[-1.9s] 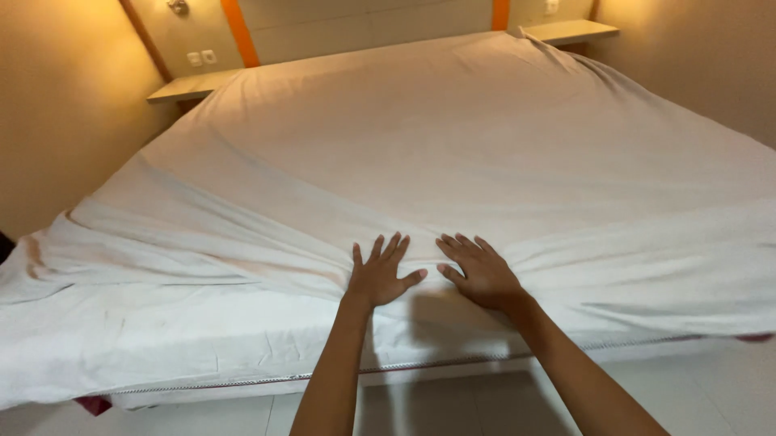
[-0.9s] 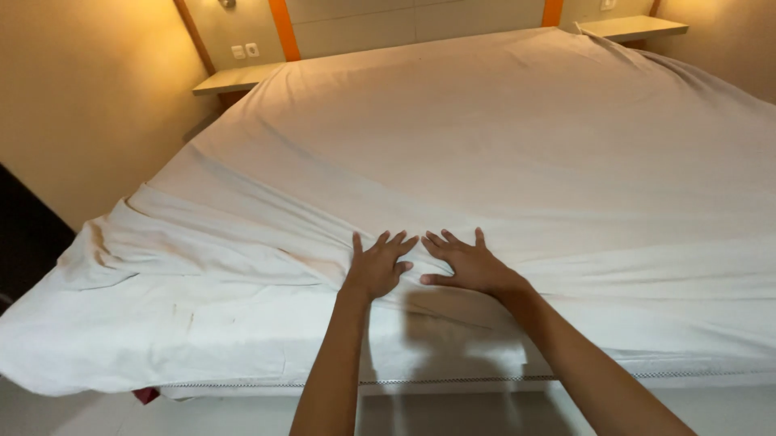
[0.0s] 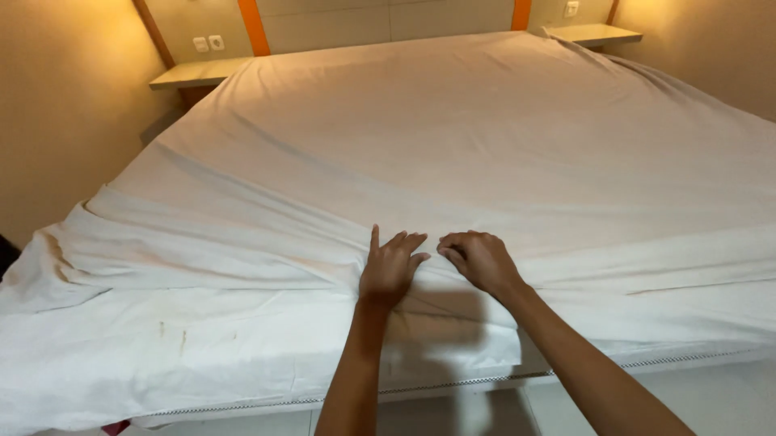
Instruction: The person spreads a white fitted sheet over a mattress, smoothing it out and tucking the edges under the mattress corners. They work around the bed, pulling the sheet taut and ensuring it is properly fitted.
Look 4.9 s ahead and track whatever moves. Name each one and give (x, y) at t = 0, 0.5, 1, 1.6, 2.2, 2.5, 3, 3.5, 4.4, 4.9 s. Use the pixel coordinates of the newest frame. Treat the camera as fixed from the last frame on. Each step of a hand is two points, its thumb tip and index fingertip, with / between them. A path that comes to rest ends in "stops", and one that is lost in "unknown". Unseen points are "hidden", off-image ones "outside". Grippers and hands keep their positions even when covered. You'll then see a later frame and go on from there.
white fitted sheet: (418, 163) (423, 156) (435, 152) (419, 148) (415, 153) (411, 151) (432, 146) (440, 161) (401, 157) (371, 158)
left hand: (426, 253)/(423, 235) (402, 238)/(415, 221) (401, 240)/(413, 221) (386, 239)/(381, 213) (375, 241)/(380, 204) (376, 234)/(381, 218) (345, 236)/(364, 205) (357, 249)/(367, 226) (301, 222)/(308, 220) (307, 258)/(312, 213)
right hand: (443, 249)/(442, 246) (423, 240)/(431, 227) (435, 240)/(427, 220) (412, 243)/(408, 213) (392, 241)/(392, 230) (386, 242)/(391, 229) (372, 242)/(379, 233) (381, 260)/(383, 228) (358, 238)/(347, 219) (309, 257)/(308, 222)

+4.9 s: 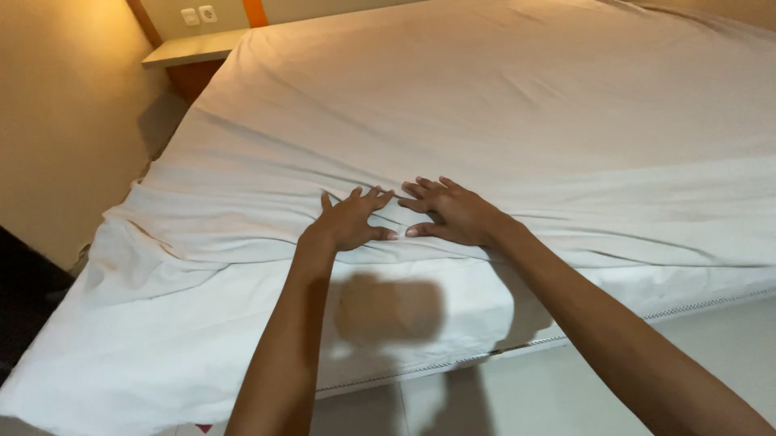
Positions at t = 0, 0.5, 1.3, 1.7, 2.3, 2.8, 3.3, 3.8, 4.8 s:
white fitted sheet: (467, 127) (438, 125) (466, 134) (476, 144) (493, 151) (467, 151) (428, 162) (398, 166) (433, 173)
left hand: (394, 238)/(391, 191) (380, 225)/(378, 196) (352, 245)/(366, 235) (341, 265)/(366, 242) (346, 266)/(327, 234) (303, 251)/(305, 244) (281, 263)/(298, 239) (281, 264)/(302, 240) (265, 290)/(289, 271)
right hand: (410, 235)/(399, 199) (393, 218)/(379, 202) (394, 246)/(368, 227) (394, 264)/(369, 244) (374, 265)/(370, 233) (328, 260)/(316, 239) (301, 277)/(304, 235) (306, 277)/(287, 253) (317, 299)/(296, 285)

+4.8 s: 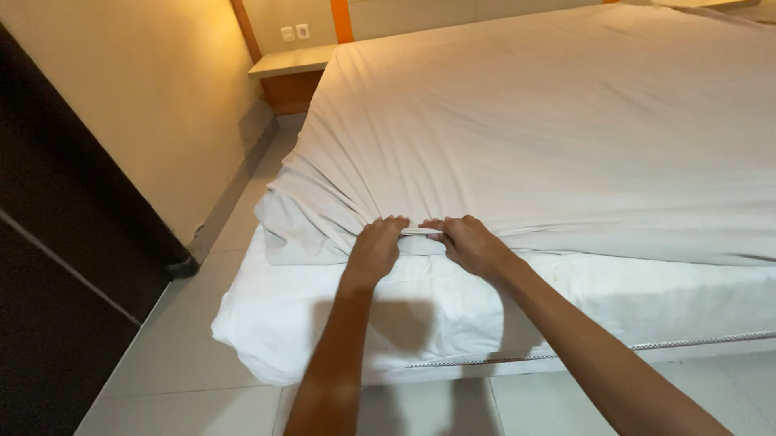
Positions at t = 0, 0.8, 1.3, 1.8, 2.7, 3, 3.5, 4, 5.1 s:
white fitted sheet: (552, 133) (533, 135) (512, 126) (511, 135) (523, 133) (517, 132) (492, 134) (472, 137) (449, 129)
left hand: (388, 237)/(408, 223) (381, 233)/(379, 214) (346, 228)/(364, 205) (344, 206)/(353, 205) (346, 245)/(355, 196) (337, 230)/(356, 203) (333, 235)/(347, 224) (318, 249)/(335, 240) (337, 255)/(340, 209)
right hand: (443, 238)/(424, 228) (388, 238)/(381, 209) (371, 233)/(375, 207) (377, 195)/(381, 204) (373, 232)/(363, 209) (381, 226)/(364, 206) (369, 237)/(355, 222) (370, 260)/(342, 239) (331, 256)/(334, 205)

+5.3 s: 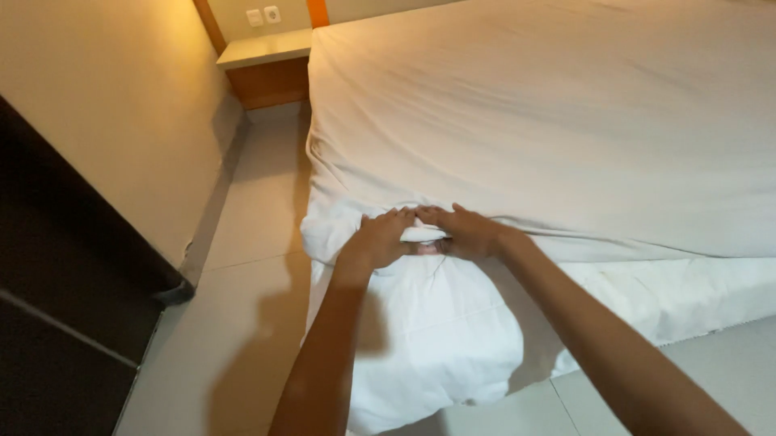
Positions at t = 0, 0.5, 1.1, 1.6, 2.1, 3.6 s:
white fitted sheet: (552, 119) (562, 125) (614, 135) (577, 122) (523, 108) (606, 124)
left hand: (426, 258)/(416, 214) (385, 261)/(402, 237) (383, 301)/(411, 268) (411, 213)/(412, 204) (389, 192)/(388, 160) (410, 256)/(413, 244)
right hand: (425, 258)/(413, 218) (425, 260)/(405, 239) (454, 304)/(428, 272) (442, 203)/(435, 194) (433, 195)/(421, 183) (423, 257)/(435, 233)

